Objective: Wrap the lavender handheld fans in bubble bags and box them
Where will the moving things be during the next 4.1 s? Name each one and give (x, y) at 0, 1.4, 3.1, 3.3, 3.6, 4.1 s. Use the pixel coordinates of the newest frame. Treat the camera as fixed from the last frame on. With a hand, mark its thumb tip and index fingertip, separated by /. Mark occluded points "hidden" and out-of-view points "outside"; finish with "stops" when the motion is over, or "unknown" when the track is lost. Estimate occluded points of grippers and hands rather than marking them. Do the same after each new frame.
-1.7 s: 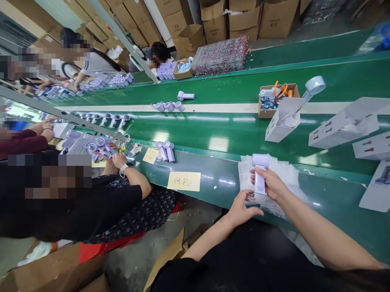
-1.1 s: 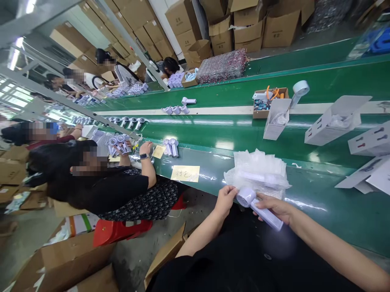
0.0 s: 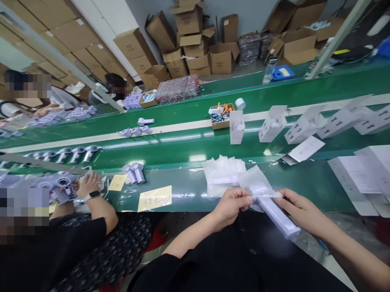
lavender handheld fan: (272, 209) (268, 167) (222, 132) hidden hidden hidden
lavender handheld fan: (138, 171) (138, 171) (137, 172) (138, 172) (183, 166) (231, 183)
clear bubble bag: (258, 186) (270, 167) (221, 131) hidden hidden hidden
white product box: (303, 151) (285, 153) (231, 136) (235, 132) stops
left hand: (255, 199)/(249, 201) (251, 158)/(246, 161) (144, 177)/(141, 179) (145, 174)/(143, 176) (180, 173)/(184, 176) (211, 197)/(214, 197)
right hand: (274, 198)/(278, 204) (294, 145)/(292, 145) (220, 141)/(224, 129) unknown

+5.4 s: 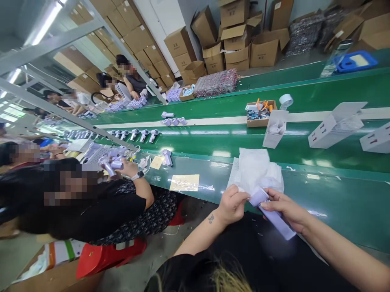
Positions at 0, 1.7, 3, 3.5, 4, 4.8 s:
lavender handheld fan: (271, 212) (342, 201) (319, 185) (282, 138) hidden hidden
lavender handheld fan: hidden (203, 166) (203, 166) (203, 166) (202, 165) (251, 176)
clear bubble bag: (253, 170) (338, 197) (318, 183) (282, 136) hidden hidden
white product box: hidden hidden (282, 183) (271, 141) (262, 134) (268, 131)
left hand: (245, 198)/(250, 198) (335, 185)/(320, 181) (328, 210)/(327, 186) (217, 168)/(217, 167) (207, 173)/(203, 175) (214, 188)/(217, 188)

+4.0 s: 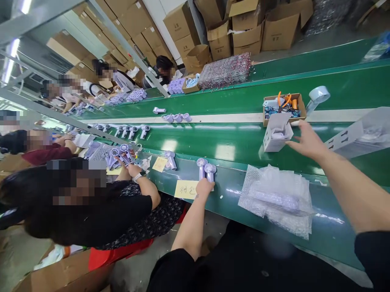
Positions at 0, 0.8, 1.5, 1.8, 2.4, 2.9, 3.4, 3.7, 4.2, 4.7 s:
lavender handheld fan: (210, 172) (271, 192) (305, 231) (376, 276) (385, 281) outside outside outside outside hidden
clear bubble bag: hidden (239, 190) (275, 188) (321, 192) (316, 198) outside outside outside outside hidden
white product box: (277, 133) (286, 130) stops
left hand: (215, 182)/(211, 184) (224, 200)/(228, 200) (267, 202)/(269, 202) (295, 203)/(296, 201) (333, 233)/(333, 230) (365, 238)/(364, 238) outside outside outside/(389, 225) unknown
right hand: (285, 141)/(293, 128) (265, 193)/(269, 190) (304, 230)/(286, 205) outside/(332, 221) outside/(350, 229) outside/(372, 247) outside outside outside outside

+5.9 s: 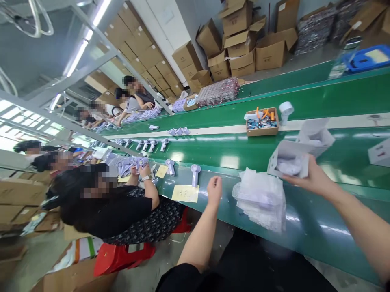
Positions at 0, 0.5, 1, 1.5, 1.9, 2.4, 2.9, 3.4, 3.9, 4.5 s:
lavender handheld fan: (195, 174) (198, 177) (277, 186) (269, 192) (305, 220) (306, 244) (303, 242) (312, 259) (305, 256) (311, 270)
clear bubble bag: hidden hidden hidden hidden (265, 196) (265, 195) (272, 190) (335, 213) (293, 210) (314, 238)
white product box: (289, 161) (256, 144) (266, 142) stops
bubble-wrapped lavender fan: (257, 197) (257, 197) (259, 198) (231, 186) stops
left hand: (219, 179)/(220, 179) (202, 177)/(202, 182) (253, 207)/(255, 193) (225, 193)/(229, 187) (262, 222)/(263, 215) (265, 206)/(265, 207) (284, 213)/(287, 214) (295, 242)/(295, 229) (273, 212)/(275, 208) (299, 230)/(300, 226)
right hand: (285, 178)/(293, 157) (248, 154)/(257, 141) (269, 177)/(268, 178) (266, 185)/(269, 183) (301, 208)/(300, 208) (303, 237)/(295, 226) (289, 230)/(289, 215) (295, 234)/(293, 231) (295, 241)/(302, 230) (304, 261)/(306, 238)

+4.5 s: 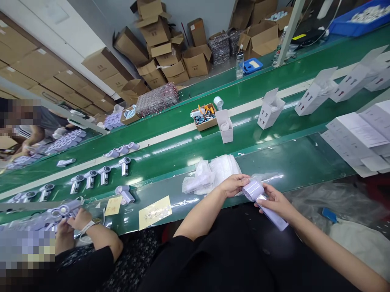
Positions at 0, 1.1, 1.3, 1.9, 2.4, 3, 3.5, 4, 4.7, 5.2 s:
lavender handheld fan: (264, 204) (288, 194) (288, 194) (291, 171) (258, 156) (278, 154) (297, 161) (261, 150) hidden hidden
clear bubble bag: (259, 182) (269, 167) (261, 173) (292, 172) (257, 156) (279, 152) (297, 160) (261, 150) hidden hidden
white product box: hidden hidden hidden hidden (305, 155) (274, 161) (284, 161) (259, 148) (231, 127) (231, 127)
left hand: (250, 182)/(251, 180) (275, 188)/(275, 185) (276, 181)/(278, 177) (285, 167)/(283, 169) (248, 151)/(245, 154) (272, 161)/(269, 157) (291, 167)/(292, 158) (265, 177)/(262, 174) (153, 195)/(153, 194) (134, 187)/(136, 189)
right hand: (258, 199)/(256, 185) (285, 181)/(289, 182) (285, 181)/(288, 188) (327, 147)/(325, 149) (311, 160)/(321, 159) (278, 168)/(280, 162) (284, 172)/(290, 159) (265, 158)/(266, 141) unknown

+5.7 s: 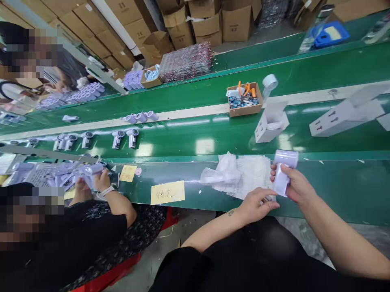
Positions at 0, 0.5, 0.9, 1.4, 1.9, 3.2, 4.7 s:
lavender handheld fan: (283, 171) (348, 213) (338, 229) (332, 216) (346, 218) (357, 242) (350, 184)
clear bubble bag: (254, 177) (257, 175) (288, 186) (297, 186) (295, 188) (320, 185) (354, 184)
white product box: hidden hidden hidden hidden hidden outside (389, 198)
left hand: (282, 207)/(280, 197) (268, 198)/(267, 196) (303, 191)/(298, 189) (319, 204)/(304, 197) (302, 195)/(301, 192) (356, 228)/(361, 228) (343, 166)/(327, 162)
right hand: (278, 165)/(275, 165) (336, 204)/(332, 200) (339, 227)/(311, 199) (332, 209)/(319, 205) (346, 213)/(330, 206) (346, 220)/(347, 215) outside

